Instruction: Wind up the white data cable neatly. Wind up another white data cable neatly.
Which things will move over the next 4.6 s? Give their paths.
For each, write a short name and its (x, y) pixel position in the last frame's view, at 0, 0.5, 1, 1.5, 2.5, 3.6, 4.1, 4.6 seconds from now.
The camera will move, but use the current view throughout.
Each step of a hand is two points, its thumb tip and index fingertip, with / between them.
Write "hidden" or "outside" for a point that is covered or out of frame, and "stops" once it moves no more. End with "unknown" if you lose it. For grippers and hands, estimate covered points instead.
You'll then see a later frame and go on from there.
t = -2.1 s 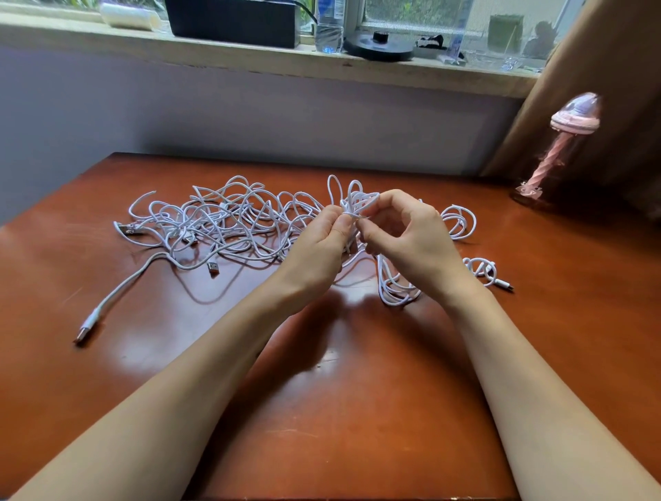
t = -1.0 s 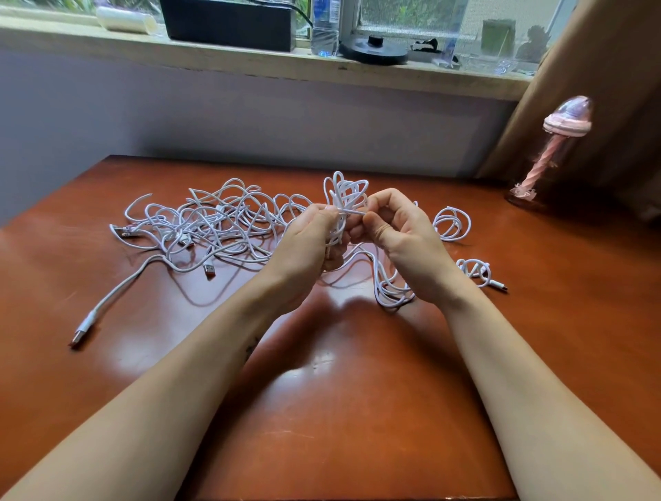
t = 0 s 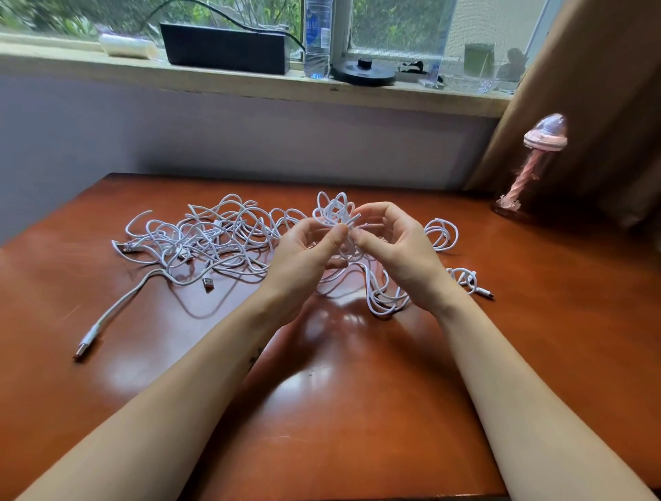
white data cable: (338, 222) (435, 244) (565, 271) (584, 280) (584, 289) stops
white data cable: hidden hidden hidden hidden hidden (345, 243) (353, 191) (369, 92)
left hand: (343, 229)/(341, 230) (439, 259)/(433, 213) (558, 286)/(552, 257) (572, 288)/(563, 257) (408, 281)/(407, 247) (326, 255)/(323, 259) (323, 191)/(324, 194) (330, 105)/(333, 112)
right hand: (350, 234)/(354, 218) (445, 256)/(449, 238) (567, 283)/(570, 271) (588, 287)/(588, 276) (465, 269)/(456, 257) (367, 239)/(362, 238) (380, 196)/(376, 203) (405, 93)/(398, 95)

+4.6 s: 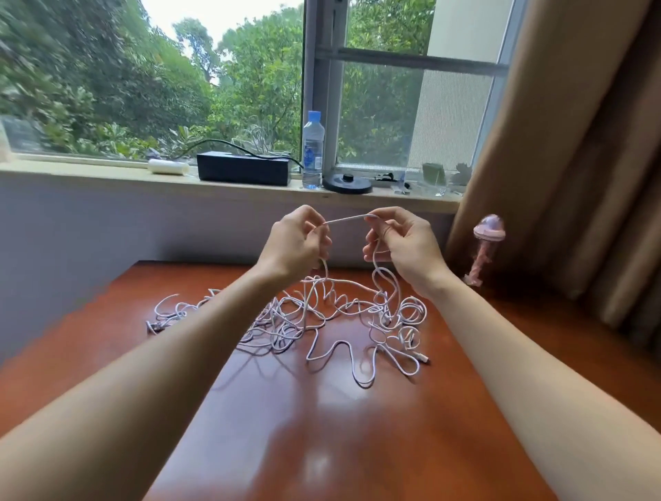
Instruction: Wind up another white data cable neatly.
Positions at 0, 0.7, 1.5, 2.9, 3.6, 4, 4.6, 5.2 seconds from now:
white data cable: (348, 219) (351, 172) (384, 217) (365, 234) (387, 218) (372, 225) (333, 247) (317, 258)
left hand: (323, 226)/(325, 231) (327, 149)/(333, 147) (340, 260)/(344, 240) (360, 218)/(365, 222) (331, 291)/(334, 292) (333, 267)/(333, 275) (325, 282)/(322, 289) (313, 291)/(309, 289)
right hand: (371, 220)/(367, 221) (374, 219)/(368, 227) (375, 222)/(373, 237) (348, 248)/(347, 257) (378, 220)/(377, 224) (389, 232)/(377, 237) (336, 257)/(334, 262) (315, 278)/(315, 284)

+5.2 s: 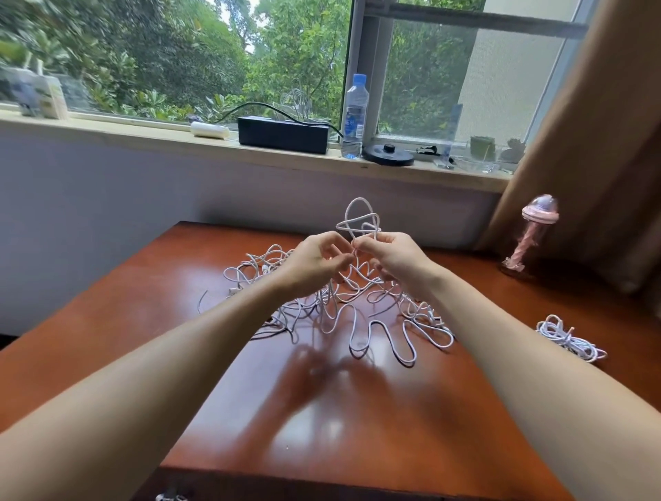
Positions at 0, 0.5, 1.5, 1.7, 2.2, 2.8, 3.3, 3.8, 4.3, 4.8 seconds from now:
white data cable: (358, 225) (388, 217) (385, 224) (352, 231) (358, 215) (346, 256) (341, 264) (343, 277) (351, 284) (349, 286)
left hand: (351, 258)/(348, 256) (314, 288)/(332, 275) (301, 241)/(300, 250) (313, 234)/(313, 241) (320, 205)/(323, 212) (316, 254)/(314, 265) (317, 261)/(318, 267) (313, 261)/(334, 276) (346, 291)/(352, 297) (349, 284)/(356, 310)
right hand: (355, 245)/(354, 251) (385, 223)/(378, 232) (390, 225)/(387, 226) (359, 229)/(353, 235) (372, 225)/(366, 229) (375, 256)/(377, 264) (361, 270)/(352, 266) (352, 273)/(352, 271) (361, 273)/(363, 251) (355, 282)/(339, 275)

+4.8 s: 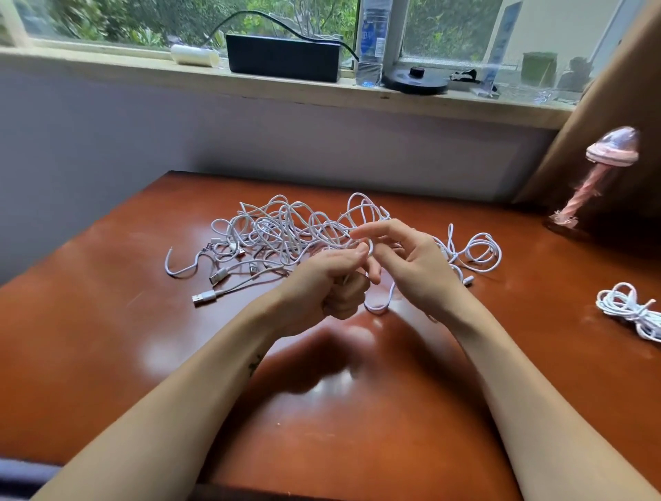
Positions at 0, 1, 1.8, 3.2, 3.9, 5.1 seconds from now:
white data cable: (367, 248) (330, 236) (328, 210) (349, 228) (349, 219) (324, 229)
left hand: (367, 245)/(376, 279) (301, 185)/(320, 173) (339, 205)/(343, 171) (349, 230)/(321, 256) (337, 223)/(317, 254) (316, 199)/(331, 183)
right hand: (373, 242)/(354, 233) (347, 270)/(339, 269) (359, 229)/(360, 228) (380, 227)/(374, 221) (403, 205)/(403, 202) (374, 247)/(371, 241)

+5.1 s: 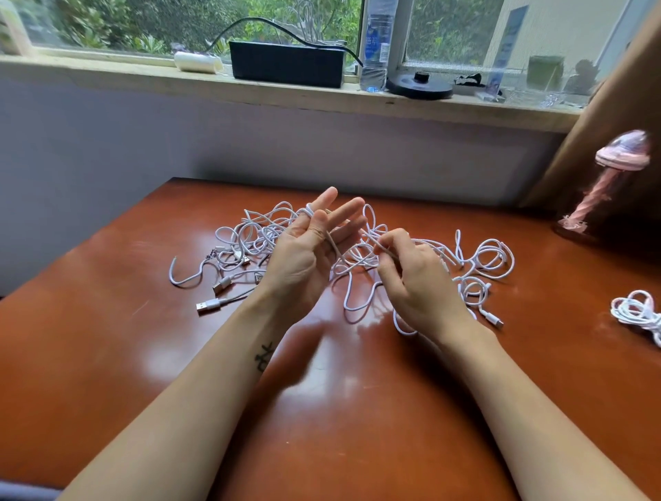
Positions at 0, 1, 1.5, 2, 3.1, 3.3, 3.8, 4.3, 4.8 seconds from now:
white data cable: (330, 238) (335, 224) (328, 224) (345, 245) (336, 238) (328, 232) (313, 215) (333, 230) (323, 217)
left hand: (323, 207)/(338, 190) (355, 239)/(361, 198) (343, 237)/(346, 189) (362, 262)/(333, 277) (328, 201)/(353, 184) (315, 196)/(329, 181) (324, 209)/(333, 192) (348, 240)/(354, 208) (356, 241)/(344, 211)
right hand: (383, 255)/(378, 249) (369, 260)/(360, 248) (369, 265)/(375, 270) (380, 240)/(387, 239) (378, 257)/(380, 249) (372, 267)/(374, 260) (377, 264)/(375, 259) (368, 261)/(373, 261) (369, 248)/(375, 241)

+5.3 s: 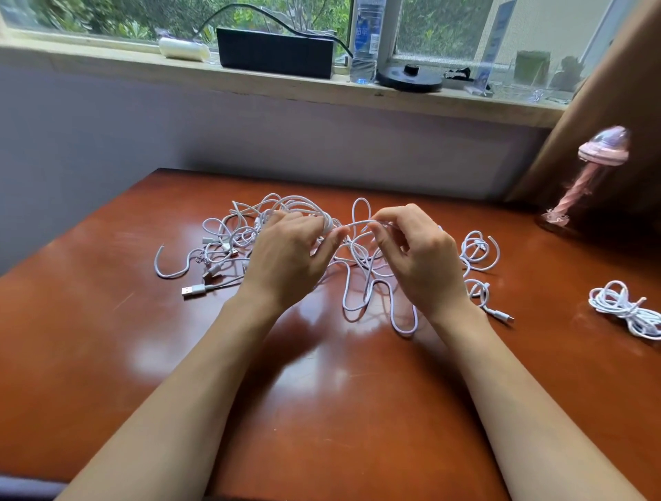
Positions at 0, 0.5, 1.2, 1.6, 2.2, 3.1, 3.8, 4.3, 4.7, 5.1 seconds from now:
white data cable: (319, 215) (345, 238) (329, 211) (286, 192) (277, 186) (275, 188) (317, 209) (345, 233) (311, 198) (305, 189)
left hand: (342, 225)/(317, 246) (365, 235)/(361, 259) (328, 192)/(365, 186) (274, 168)/(305, 157) (290, 180)/(283, 156) (300, 195)/(273, 150) (338, 234)/(334, 218) (367, 237)/(354, 268) (321, 190)/(345, 218) (308, 187)/(334, 202)
right hand: (378, 221)/(381, 222) (379, 212)/(399, 223) (370, 219)/(369, 234) (355, 236)/(352, 224) (363, 247)/(358, 233) (367, 247)/(360, 236) (384, 221)/(377, 213) (383, 215)/(398, 207) (385, 228)/(388, 225) (388, 225)/(376, 221)

